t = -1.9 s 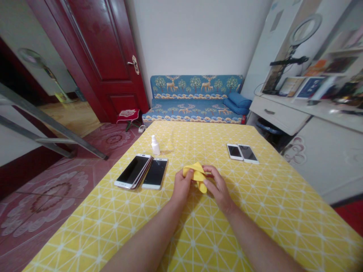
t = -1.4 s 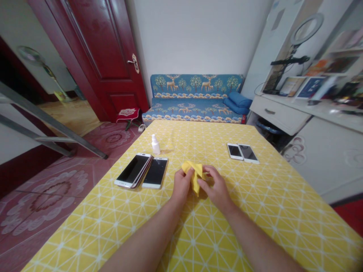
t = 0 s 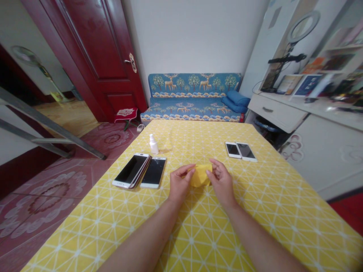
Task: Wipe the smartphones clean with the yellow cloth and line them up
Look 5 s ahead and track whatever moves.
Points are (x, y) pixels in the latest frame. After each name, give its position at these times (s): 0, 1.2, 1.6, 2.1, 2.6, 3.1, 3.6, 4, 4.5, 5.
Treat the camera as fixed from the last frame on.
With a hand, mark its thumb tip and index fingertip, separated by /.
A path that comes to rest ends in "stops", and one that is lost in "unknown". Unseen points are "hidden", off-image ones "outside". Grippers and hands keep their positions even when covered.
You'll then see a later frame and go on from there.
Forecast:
yellow cleaning cloth: (200, 175) (197, 170) (204, 179) (200, 181) (203, 176) (203, 176) (205, 174) (210, 170) (214, 170) (186, 184)
white-backed smartphone: (154, 172) (154, 172) (154, 172) (154, 172) (151, 174) (170, 171) (177, 171) (180, 167) (197, 178) (190, 171)
left hand: (195, 169)/(196, 166) (190, 167)/(188, 166) (194, 169)/(198, 164) (193, 167)/(197, 173) (172, 165)/(166, 156) (191, 176)/(189, 163) (184, 177)/(171, 166) (179, 164)/(186, 163) (190, 170)/(202, 179) (180, 161)/(194, 171)
right hand: (208, 171)/(211, 160) (206, 169)/(205, 165) (209, 173)/(209, 172) (199, 175)/(199, 173) (204, 171)/(203, 170) (204, 171)/(203, 170) (205, 169)/(205, 168) (212, 166)/(210, 166) (214, 167)/(214, 174) (195, 189)/(181, 183)

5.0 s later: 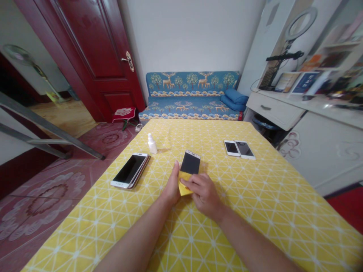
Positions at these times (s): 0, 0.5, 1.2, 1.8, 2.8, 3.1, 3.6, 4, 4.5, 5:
yellow cleaning cloth: (185, 183) (200, 165) (187, 182) (191, 174) (209, 164) (195, 176) (184, 182) (206, 162) (198, 179) (181, 195)
white-backed smartphone: (189, 170) (194, 177) (194, 170) (191, 172) (193, 173) (182, 166) (188, 167) (193, 176) (181, 167) (177, 163)
left hand: (179, 160)/(193, 170) (182, 164)/(203, 177) (175, 166)/(190, 184) (178, 162)/(198, 171) (187, 166)/(195, 169) (178, 164)/(182, 164) (180, 161)/(200, 167) (190, 169)/(203, 169) (176, 160)/(185, 160) (173, 159)/(178, 157)
right hand: (194, 187)/(180, 182) (204, 171)/(195, 169) (192, 188)/(188, 196) (197, 179)/(188, 176) (208, 164)/(209, 169) (195, 176)/(192, 175) (190, 186)/(181, 180) (210, 169)/(205, 167) (199, 180)/(192, 175) (187, 194)/(186, 195)

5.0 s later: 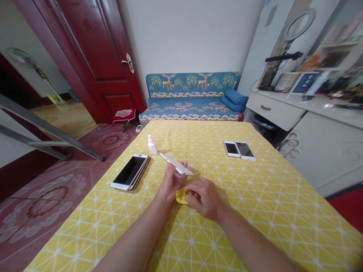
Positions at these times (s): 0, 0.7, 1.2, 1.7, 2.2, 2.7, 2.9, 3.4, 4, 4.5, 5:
yellow cleaning cloth: (181, 196) (188, 200) (188, 200) (188, 200) (188, 200) (188, 200) (188, 200) (183, 201) (182, 209) (188, 187) (188, 187)
white-backed smartphone: (176, 165) (186, 166) (237, 146) (261, 151) stops
left hand: (173, 160)/(178, 159) (191, 170)/(169, 154) (191, 170)/(175, 156) (193, 169)/(176, 156) (193, 170)/(176, 156) (193, 170)/(176, 157) (192, 169)/(175, 156) (185, 167)/(171, 158) (182, 166)/(169, 159) (167, 161)/(167, 153) (145, 163)/(131, 158)
right hand: (187, 195)/(186, 196) (198, 174)/(198, 177) (247, 154)/(247, 160) (270, 153)/(271, 163) (236, 155)/(235, 151) (223, 159)/(223, 157) (194, 180)/(199, 182) (192, 200)/(187, 201) (188, 215)/(182, 206) (188, 185)/(188, 185) (185, 188)/(186, 189)

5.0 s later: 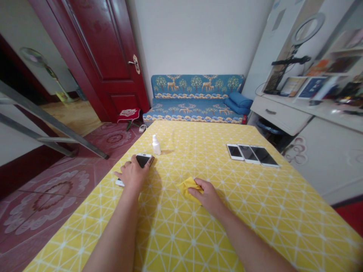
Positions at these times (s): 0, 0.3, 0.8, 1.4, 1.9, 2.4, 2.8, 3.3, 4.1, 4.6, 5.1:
yellow cleaning cloth: (191, 188) (190, 188) (202, 178) (213, 172) (194, 178) (183, 187) (198, 170) (210, 164) (200, 170) (187, 183) (186, 180)
pink-backed smartphone: (137, 167) (138, 164) (176, 171) (191, 174) (186, 173) (193, 174) (202, 189) (201, 186) (191, 175) (184, 168) (195, 178)
left hand: (149, 162)/(136, 157) (150, 162)/(134, 151) (177, 160)/(177, 161) (181, 168)/(194, 162) (180, 167)/(189, 160) (181, 166)/(193, 165) (197, 172)/(208, 178) (197, 174)/(202, 166) (184, 166)/(195, 166) (184, 167)/(186, 163) (193, 172)/(201, 178)
right hand: (188, 189)/(189, 189) (188, 190)/(190, 191) (203, 174)/(202, 174) (215, 169)/(215, 167) (199, 183)/(193, 181) (191, 188)/(181, 185) (205, 174)/(196, 167) (217, 169)/(209, 159) (207, 176)/(198, 169) (193, 192)/(186, 180) (193, 187)/(184, 176)

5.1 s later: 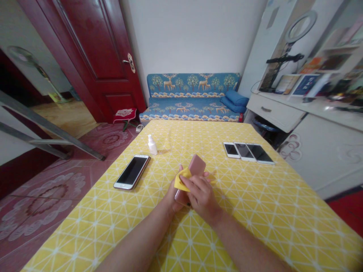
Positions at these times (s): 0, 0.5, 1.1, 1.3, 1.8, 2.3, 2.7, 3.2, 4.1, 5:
yellow cleaning cloth: (182, 180) (207, 165) (187, 180) (178, 191) (174, 222) (174, 222) (174, 222) (174, 222) (174, 222) (180, 212)
pink-backed smartphone: (191, 178) (193, 183) (173, 173) (175, 173) (185, 167) (203, 175) (250, 188) (278, 184) (274, 175) (279, 177)
left hand: (189, 171)/(198, 178) (192, 176)/(202, 178) (173, 169)/(181, 163) (173, 168)/(181, 163) (186, 169)/(176, 155) (194, 176)/(190, 163) (194, 178)/(195, 171) (194, 178)/(196, 173) (194, 178)/(196, 173) (186, 171)/(190, 167)
right hand: (189, 186)/(179, 176) (211, 168)/(203, 163) (192, 186)/(182, 179) (180, 197)/(170, 195) (190, 182)/(192, 170) (195, 189)/(192, 170) (239, 200)/(238, 183) (264, 189)/(263, 175) (265, 180)/(261, 169) (185, 216)/(177, 210)

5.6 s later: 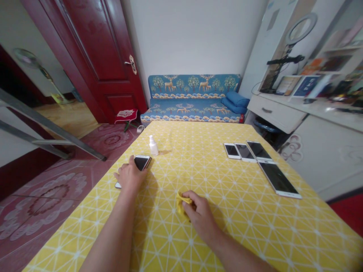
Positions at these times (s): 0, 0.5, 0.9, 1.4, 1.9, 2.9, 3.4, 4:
yellow cleaning cloth: (183, 205) (191, 195) (210, 181) (216, 171) (186, 184) (204, 176) (210, 174) (190, 190)
white smartphone in red case: (136, 169) (158, 165) (186, 173) (192, 175) (196, 173) (204, 190) (205, 191) (192, 172)
left hand: (147, 167)/(132, 157) (169, 158)/(166, 157) (182, 169)/(188, 168) (184, 167)/(199, 169) (176, 166)/(202, 175) (196, 179)/(208, 178) (199, 178)/(213, 179) (179, 165)/(199, 173)
right hand: (183, 203)/(179, 201) (191, 190)/(190, 188) (209, 178)/(210, 177) (220, 174)/(217, 168) (184, 199)/(180, 179) (206, 178)/(204, 169) (221, 169)/(218, 170) (189, 191)/(190, 187)

